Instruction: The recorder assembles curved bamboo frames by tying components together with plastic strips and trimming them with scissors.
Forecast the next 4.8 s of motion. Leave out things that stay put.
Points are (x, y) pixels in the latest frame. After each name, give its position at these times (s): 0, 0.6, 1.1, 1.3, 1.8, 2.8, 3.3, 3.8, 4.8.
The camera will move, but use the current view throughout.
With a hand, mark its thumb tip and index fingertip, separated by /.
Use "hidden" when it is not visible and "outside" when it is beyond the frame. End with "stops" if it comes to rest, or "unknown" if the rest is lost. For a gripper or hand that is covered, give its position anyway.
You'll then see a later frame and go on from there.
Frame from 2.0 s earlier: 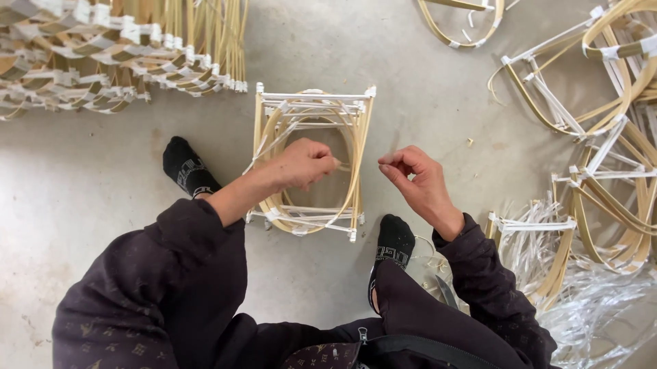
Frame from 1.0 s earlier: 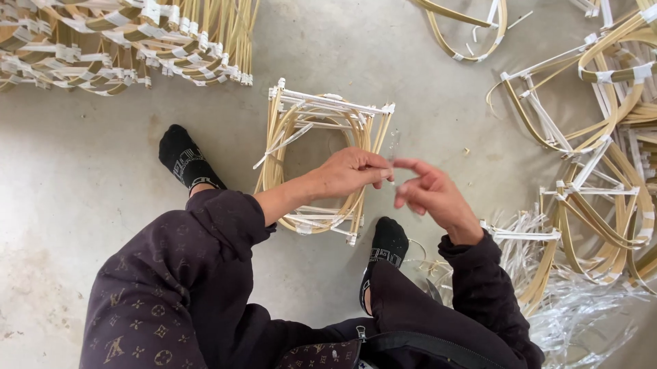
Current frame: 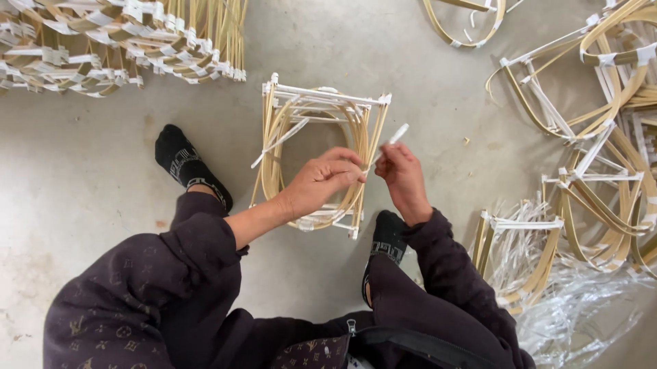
bundle of curved bamboo frames: (318, 156) (318, 156) (318, 156) (318, 156) (318, 156) (318, 156) (318, 156) (318, 156) (317, 142)
short white plastic tie: (382, 154) (357, 173) (390, 167) (394, 163) (396, 165) (370, 167) (367, 175) (365, 177) hidden
left hand: (355, 180)/(364, 181) (342, 175)/(337, 188) (379, 172)/(380, 180) (384, 171)/(385, 177) (369, 178)/(365, 174) (363, 176)/(358, 174) (363, 179)/(361, 172) (362, 183)/(354, 174) (264, 157)/(257, 131)
right hand: (384, 148)/(382, 157) (380, 139)/(383, 147) (400, 168)/(400, 163) (380, 172)/(379, 154) (375, 174)/(374, 173) (371, 174)/(367, 170) (373, 178)/(365, 174) (372, 180)/(365, 177) (381, 175)/(378, 171)

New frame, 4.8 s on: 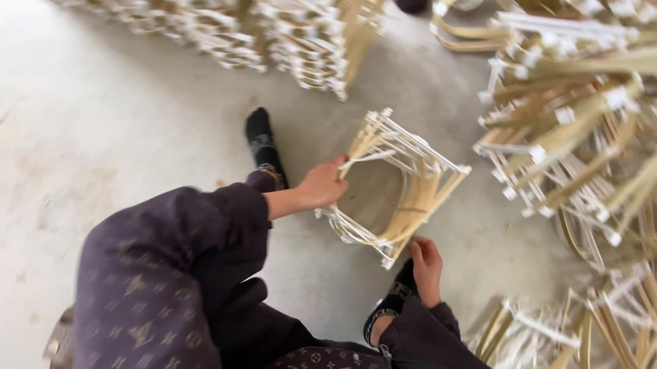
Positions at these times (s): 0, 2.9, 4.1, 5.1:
long translucent plastic strip: hidden hidden (503, 261) (398, 223)
arched bamboo frame with white crossbar: (524, 338) (524, 338) (524, 338) (545, 345)
right hand: (415, 243)/(412, 239) (460, 276)/(465, 271) (480, 286)/(478, 280) (568, 354)/(583, 355)

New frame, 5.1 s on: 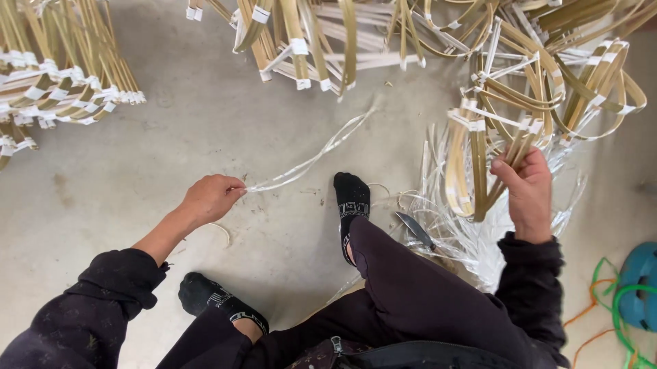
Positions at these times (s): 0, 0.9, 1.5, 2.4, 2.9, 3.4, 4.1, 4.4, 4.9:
long translucent plastic strip: (306, 164) (134, 257) (195, 253) (187, 258) (189, 211) (192, 241) (162, 220) stops
arched bamboo frame with white crossbar: (483, 164) (186, 207) (214, 227) (218, 221) (214, 231) (215, 254) (193, 234) (212, 221) (212, 221)
arched bamboo frame with white crossbar: hidden hidden hidden hidden hidden hidden (293, 113) (293, 84) (245, 199)
arched bamboo frame with white crossbar: hidden hidden hidden hidden hidden hidden hidden (296, 90) (243, 201)
left hand: (242, 191)/(242, 194) (180, 230)/(202, 201) (216, 244)/(220, 245) (227, 246)/(238, 241) (174, 224)/(201, 227) (196, 231)/(212, 225) (187, 239)/(161, 221) (224, 242)/(203, 220) (187, 210)/(200, 209)
right hand: (501, 160)/(511, 151) (241, 217)/(248, 185) (306, 194)/(302, 173) (275, 213)/(284, 228) (285, 211)/(282, 199) (253, 210)/(256, 221) (293, 164)/(296, 120) (310, 124)/(308, 106) (300, 264)/(276, 272)

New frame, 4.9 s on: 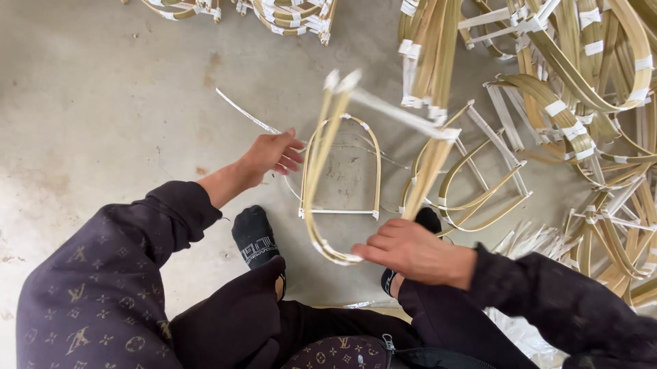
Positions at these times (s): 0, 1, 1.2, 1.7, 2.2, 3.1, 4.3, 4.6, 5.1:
arched bamboo frame with white crossbar: (375, 169) (329, 175) (326, 176) (339, 163) (392, 191) (383, 168) (344, 168) (350, 171) (350, 171)
arched bamboo frame with white crossbar: (368, 169) (263, 173) (269, 172) (252, 124) (181, 122) (187, 140) (229, 113) (287, 132) (336, 186)
left hand: (292, 140)/(296, 145) (272, 121)/(288, 125) (270, 120)/(286, 120) (238, 115)/(247, 110) (143, 98)/(148, 84) (279, 163)/(277, 138) (237, 161)/(254, 160) (261, 186)/(266, 185) (289, 192)/(288, 189)
right hand: (381, 253)/(359, 247) (350, 264)/(343, 240) (383, 191)/(389, 194) (383, 183)/(380, 178) (429, 182)/(436, 179) (423, 163)/(427, 165) (379, 163)/(389, 169) (401, 155)/(391, 161) (417, 154)/(410, 153)

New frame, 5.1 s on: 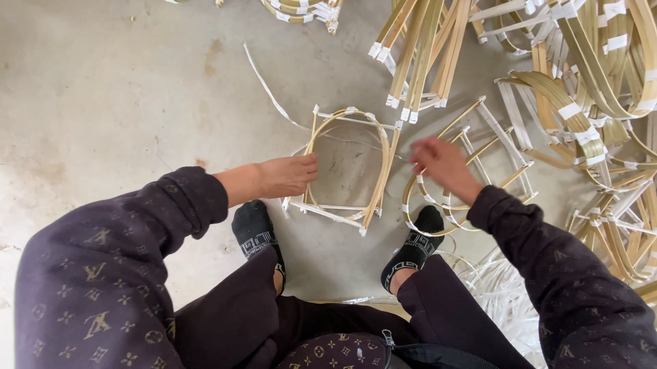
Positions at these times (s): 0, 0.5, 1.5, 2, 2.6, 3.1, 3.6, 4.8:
arched bamboo frame with white crossbar: (341, 174) (352, 165) (352, 165) (352, 165) hidden hidden hidden hidden
arched bamboo frame with white crossbar: (436, 56) (440, 53) (494, 109) (403, 130) (354, 163) (357, 171) (357, 171) hidden
arched bamboo frame with white crossbar: (416, 56) (418, 42) (371, 81) (239, 125) (278, 116) (330, 104) (362, 161) (348, 158)
arched bamboo frame with white crossbar: (395, 36) (404, 20) (324, 68) (111, 81) (240, 78) (281, 61) (223, 71) (343, 162)
left hand: (291, 183)/(290, 179) (297, 189)/(298, 186) (342, 151)/(347, 129) (201, 179)/(209, 150) (294, 177)/(279, 179) (342, 137)/(341, 140) (278, 135)/(274, 130) (309, 162)/(289, 126)
right hand: (420, 149)/(414, 147) (428, 71)/(431, 65) (510, 176)/(502, 162) (452, 130)/(442, 124) (408, 154)/(393, 145) (357, 202)/(338, 182) (354, 224)/(345, 212) (413, 200)/(411, 174)

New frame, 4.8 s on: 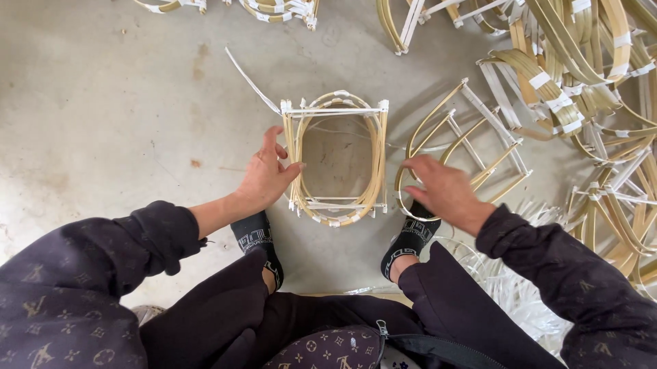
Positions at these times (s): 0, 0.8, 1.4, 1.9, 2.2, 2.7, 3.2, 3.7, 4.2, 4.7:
arched bamboo frame with white crossbar: (457, 144) (438, 167) (336, 158) (336, 158) hidden hidden hidden hidden hidden hidden
arched bamboo frame with white crossbar: (485, 164) (485, 164) (481, 166) (494, 141) (386, 149) (345, 158) (345, 158) hidden hidden hidden
arched bamboo frame with white crossbar: (439, 169) (439, 169) (439, 169) (439, 169) (439, 169) (436, 168) (473, 175) (349, 160) (349, 160) hidden
arched bamboo frame with white crossbar: (402, 23) (402, 23) (402, 23) (402, 23) (402, 23) (402, 23) (402, 23) (402, 23) (388, 80) (346, 166)
left hand: (300, 166)/(280, 132) (291, 162)/(280, 122) (294, 167)/(284, 137) (297, 144)/(284, 122) (325, 147)/(318, 120) (299, 165)/(286, 125) (298, 147)/(283, 125) (299, 174)/(289, 129) (293, 143)/(296, 124) (285, 144)/(289, 121)
right hand: (407, 196)/(403, 170) (509, 136)/(507, 122) (434, 167)/(460, 183) (499, 179)/(491, 191) (422, 226)/(404, 230) (422, 229)/(420, 214) (543, 175)/(538, 150) (379, 31)/(389, 5) (432, 173)/(423, 156) (409, 188)/(406, 173)

